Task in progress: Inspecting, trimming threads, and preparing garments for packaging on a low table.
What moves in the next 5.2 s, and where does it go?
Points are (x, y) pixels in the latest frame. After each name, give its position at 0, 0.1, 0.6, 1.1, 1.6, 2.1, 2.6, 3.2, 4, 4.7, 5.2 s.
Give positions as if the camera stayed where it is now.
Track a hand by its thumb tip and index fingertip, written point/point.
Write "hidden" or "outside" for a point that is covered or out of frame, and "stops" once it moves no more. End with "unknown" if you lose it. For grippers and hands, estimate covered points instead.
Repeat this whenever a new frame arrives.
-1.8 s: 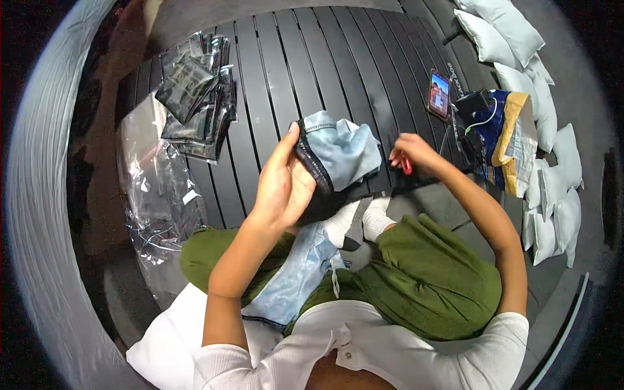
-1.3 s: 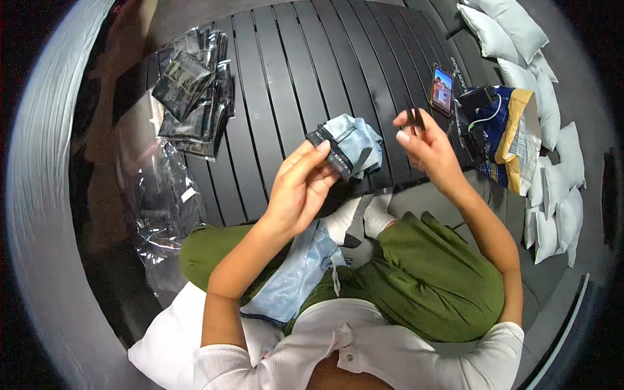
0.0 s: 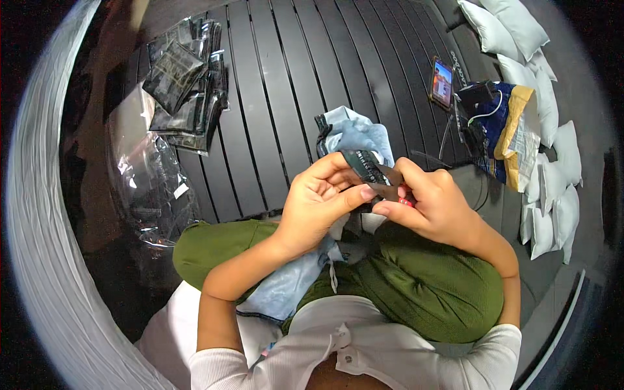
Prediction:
light blue garment with black trim: (357, 144) (357, 144) (356, 145) (355, 145) (357, 145) (357, 147) (354, 142) (348, 147) (349, 141) (348, 148) (343, 150)
red-handled thread snips: (396, 188) (396, 189) (396, 190) (398, 190) (420, 177) (414, 204) (416, 185) (409, 184) (422, 187) (426, 174) (414, 181)
left hand: (366, 193)/(367, 164) (366, 193)/(367, 164) (364, 195)/(368, 165) (365, 196)/(364, 166) (365, 192)/(366, 160) (372, 200)/(375, 172) (346, 165)/(353, 139) (350, 166)/(353, 132) (359, 178)/(367, 148) (371, 190)/(381, 165) (375, 195)/(372, 189)
right hand: (375, 215)/(403, 189) (376, 215)/(404, 191) (375, 214)/(406, 192) (379, 209)/(404, 186) (393, 199)/(415, 186) (386, 202)/(414, 204) (386, 189)/(408, 188) (390, 190)/(403, 183) (379, 190)/(399, 163) (396, 172)/(395, 171) (389, 180)/(390, 180)

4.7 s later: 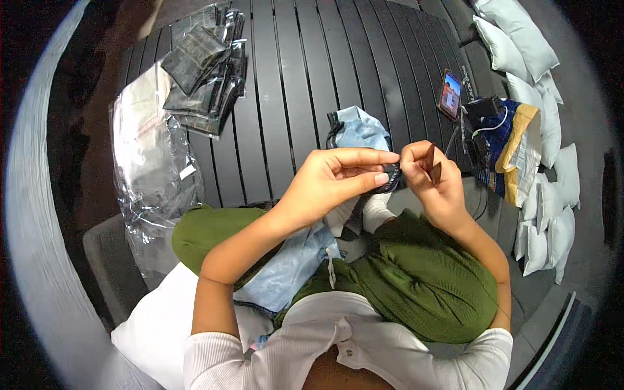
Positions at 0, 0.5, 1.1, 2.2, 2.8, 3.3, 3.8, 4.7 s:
red-handled thread snips: (433, 172) (421, 176) (417, 175) (419, 175) (395, 186) (393, 187) (390, 187) (428, 185)
left hand: (382, 180)/(392, 159) (385, 186)/(382, 180) (381, 180)/(383, 182) (375, 200)/(386, 189) (367, 190)/(380, 170) (371, 193)/(385, 176) (372, 194)/(387, 176) (375, 186)/(383, 130)
right hand: (406, 167)/(404, 167) (399, 173)/(399, 174) (394, 176)/(395, 179) (396, 178)/(393, 180) (408, 201)/(405, 199) (388, 194)/(386, 207) (388, 189)/(386, 206) (404, 184)/(399, 169)

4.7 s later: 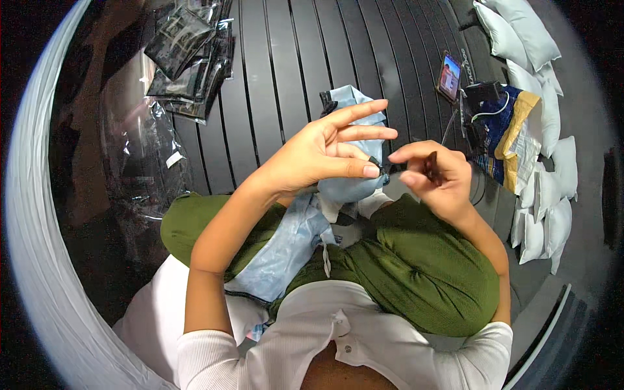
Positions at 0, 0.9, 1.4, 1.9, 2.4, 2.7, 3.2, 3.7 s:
red-handled thread snips: (432, 172) (419, 175) stops
left hand: (374, 171)/(382, 110) (376, 168)/(382, 155) (379, 173)/(380, 170) (379, 175)/(377, 172) stops

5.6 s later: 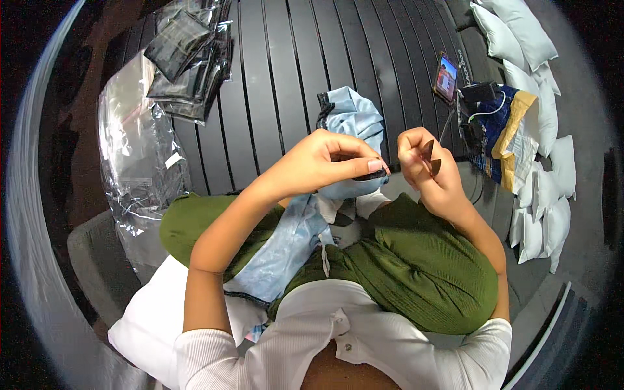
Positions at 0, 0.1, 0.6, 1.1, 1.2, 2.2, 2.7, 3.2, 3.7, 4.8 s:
red-handled thread snips: (431, 163) (436, 156) (421, 175) (421, 163) (424, 152) (397, 171) (397, 171) (412, 163) (401, 174) (407, 175)
right hand: (402, 156)/(401, 155) (406, 153)/(403, 151) (393, 168)/(393, 163) (395, 161)/(393, 164) (397, 153)/(394, 157) (386, 189)/(405, 177) (389, 188)/(408, 178) (408, 170)/(412, 177) (392, 196)/(408, 179) (378, 186)/(392, 167)

